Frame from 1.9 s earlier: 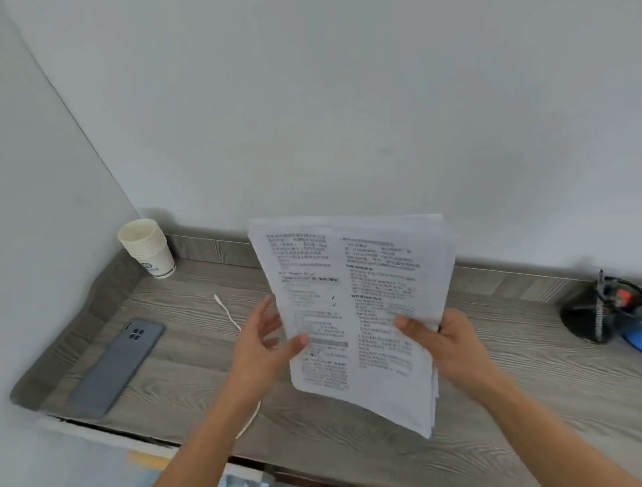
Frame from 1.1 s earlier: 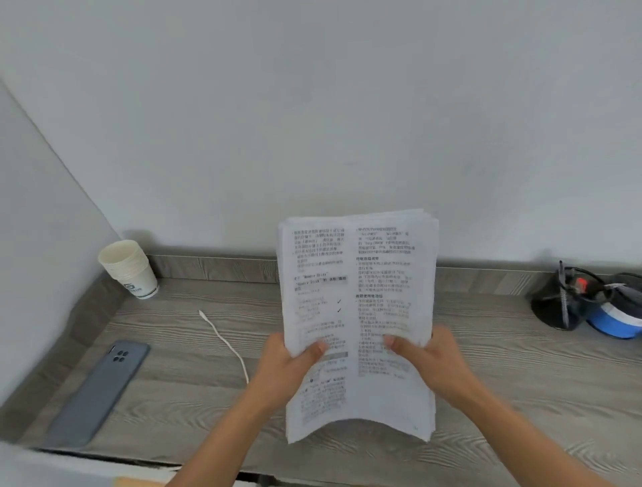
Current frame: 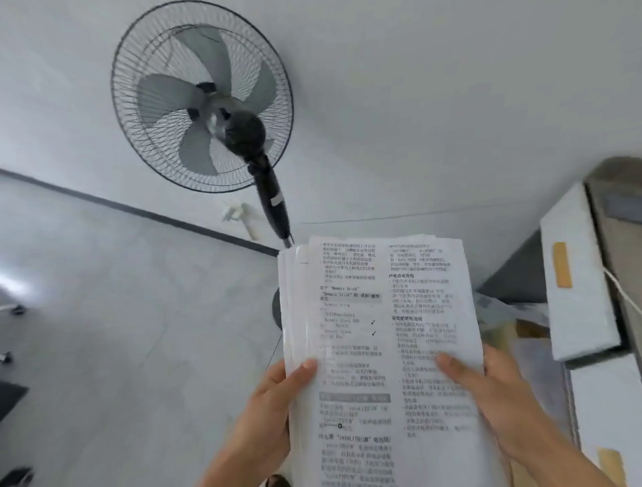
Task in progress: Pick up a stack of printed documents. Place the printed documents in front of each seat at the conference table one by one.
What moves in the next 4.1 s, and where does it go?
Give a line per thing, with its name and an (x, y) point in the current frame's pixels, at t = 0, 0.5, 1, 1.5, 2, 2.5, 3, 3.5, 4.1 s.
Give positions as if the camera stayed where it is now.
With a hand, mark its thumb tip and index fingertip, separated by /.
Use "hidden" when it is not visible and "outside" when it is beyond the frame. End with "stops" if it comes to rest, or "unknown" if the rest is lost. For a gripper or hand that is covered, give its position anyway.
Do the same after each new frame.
stack of printed documents: (386, 367) (87, 391) outside outside outside outside outside outside outside
left hand: (322, 366)/(335, 365) outside/(25, 415) outside outside outside outside outside outside outside
right hand: (438, 357)/(425, 345) (144, 350)/(142, 340) (31, 285)/(29, 279) outside outside outside outside outside outside

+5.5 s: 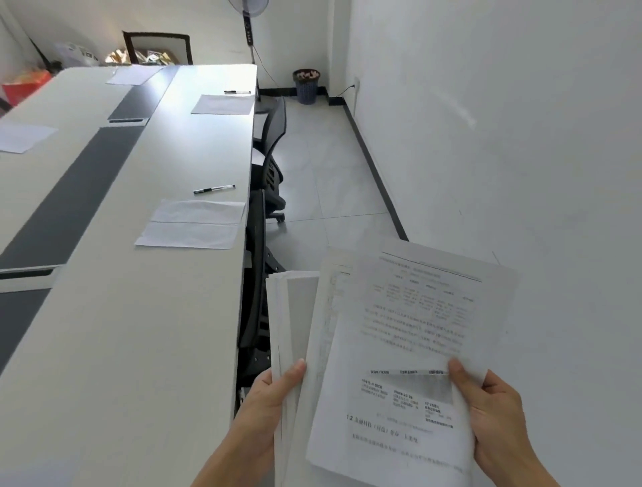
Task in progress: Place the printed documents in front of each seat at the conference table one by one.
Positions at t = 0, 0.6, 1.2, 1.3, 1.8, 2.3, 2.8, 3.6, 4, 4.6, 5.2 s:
stack of printed documents: (376, 377) (340, 246) (185, 226) (176, 234) (183, 274) (163, 256) (215, 182) (320, 107) (307, 79) (299, 61) (251, 63)
handout with wedge diagram: hidden hidden (245, 187) (225, 183) (173, 251) (159, 271) (159, 271) (159, 271) hidden hidden hidden
left hand: (308, 366)/(324, 369) (303, 257)/(307, 256) (183, 221)/(193, 225) (167, 231)/(176, 237) (169, 287)/(171, 288) (149, 268)/(153, 262) (181, 175)/(184, 185) (292, 99)/(296, 116) (284, 71)/(288, 80) (283, 49)/(286, 60) (243, 55)/(244, 66)
right hand: (449, 363)/(440, 355) (373, 225)/(370, 226) (255, 172)/(254, 178) (234, 167)/(234, 169) (183, 232)/(178, 228) (185, 234)/(182, 227) (228, 170)/(231, 179) (339, 99)/(339, 101) (330, 73)/(329, 76) (319, 59)/(317, 61) (272, 64)/(269, 66)

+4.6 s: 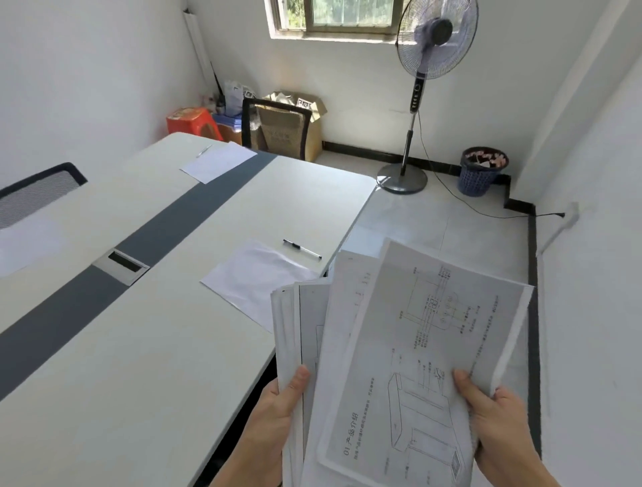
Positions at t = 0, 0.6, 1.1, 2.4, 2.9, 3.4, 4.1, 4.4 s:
stack of printed documents: (371, 382) (189, 396) (89, 427) (415, 214) (443, 166) (424, 116) (399, 79) (365, 78)
handout with product drawing: hidden (288, 327) (225, 327) (216, 310) stops
left hand: (312, 370)/(326, 374) (160, 385)/(179, 383) (1, 455)/(8, 451) (376, 201)/(381, 211) (409, 153)/(412, 167) (394, 106)/(399, 114) (379, 76)/(376, 78) (356, 69)/(354, 82)
right hand: (453, 370)/(444, 364) (322, 307)/(318, 305) (240, 309)/(240, 307) (444, 197)/(444, 203) (471, 158)/(469, 161) (455, 112)/(451, 110) (411, 76)/(408, 75) (377, 73)/(372, 80)

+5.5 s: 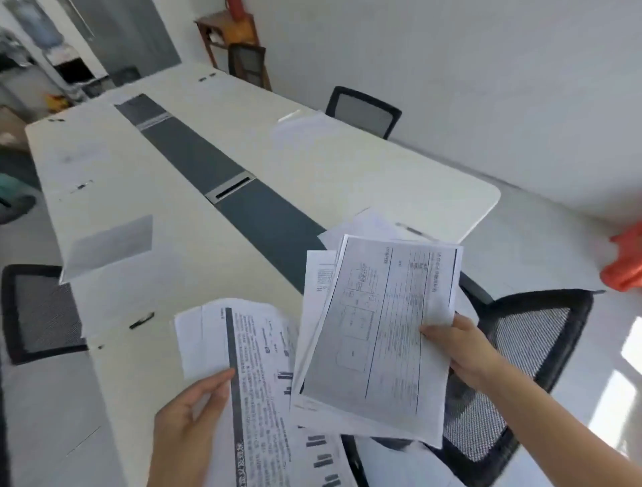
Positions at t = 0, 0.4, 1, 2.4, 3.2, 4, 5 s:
stack of printed documents: (261, 397) (198, 333) (273, 267) outside outside (540, 68) (433, 84)
handout with schematic and table: (379, 336) (323, 297) (341, 220) stops
left hand: (231, 385)/(238, 374) (172, 327)/(175, 314) (273, 275)/(274, 265) outside outside (523, 73)/(519, 59) (437, 89)/(430, 80)
right hand: (422, 329)/(411, 323) (347, 287)/(343, 282) (335, 277)/(338, 290) outside outside (563, 70)/(556, 75) (392, 80)/(385, 81)

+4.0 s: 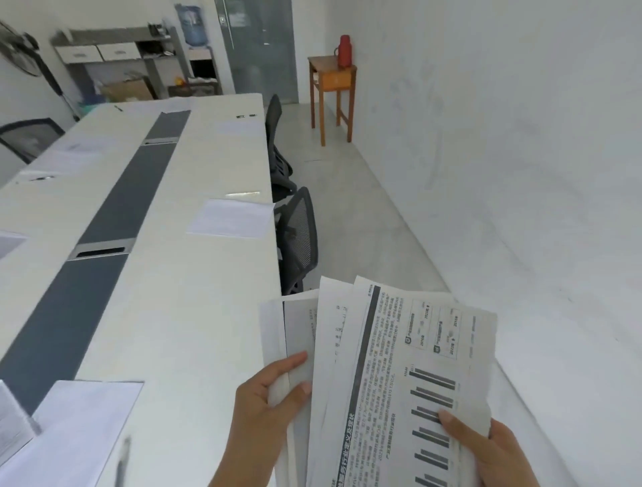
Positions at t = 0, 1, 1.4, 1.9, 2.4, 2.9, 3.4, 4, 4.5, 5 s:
stack of printed documents: (376, 392) (223, 316) (183, 306) (208, 256) (292, 183) (351, 140) (331, 110) (302, 100) (268, 98) (234, 131)
handout with bar chart: hidden (273, 243) (232, 261) (225, 249) stops
left hand: (310, 391)/(312, 362) (218, 309)/(205, 293) (169, 300)/(154, 285) (207, 245)/(195, 231) (275, 162)/(262, 154) (329, 128)/(321, 120) (314, 106)/(306, 100) (289, 95)/(287, 91) (260, 93)/(246, 86) (239, 126)/(232, 130)
right hand: (439, 420)/(431, 414) (284, 231)/(279, 226) (248, 252)/(247, 252) (250, 237)/(252, 234) (311, 174)/(307, 184) (368, 135)/(365, 137) (343, 101)/(344, 113) (313, 85)/(311, 99) (275, 87)/(270, 88) (237, 118)/(234, 121)

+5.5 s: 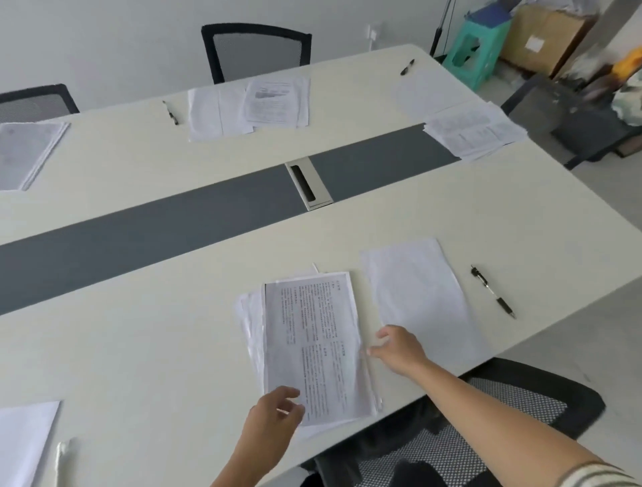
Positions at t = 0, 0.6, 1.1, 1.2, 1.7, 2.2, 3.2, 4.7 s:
stack of printed documents: (311, 349) (311, 349) (311, 349) (311, 349) (311, 349) (311, 349) (321, 358) (329, 328)
black and clear pen: (493, 292) (493, 292) (488, 283) (493, 285) (428, 298) (422, 292) stops
left hand: (301, 407)/(303, 396) (437, 371)/(428, 346) (446, 382)/(441, 348) (445, 385)/(441, 349) (445, 384)/(437, 349) (427, 377)/(415, 347) (308, 429)/(295, 389) (301, 386)/(286, 362)
right hand: (367, 348)/(377, 337) (469, 305)/(475, 292) (496, 287)/(494, 278) (497, 285)/(495, 279) (425, 300)/(429, 284) (446, 321)/(442, 285) (335, 339)/(334, 332) (357, 312)/(373, 314)

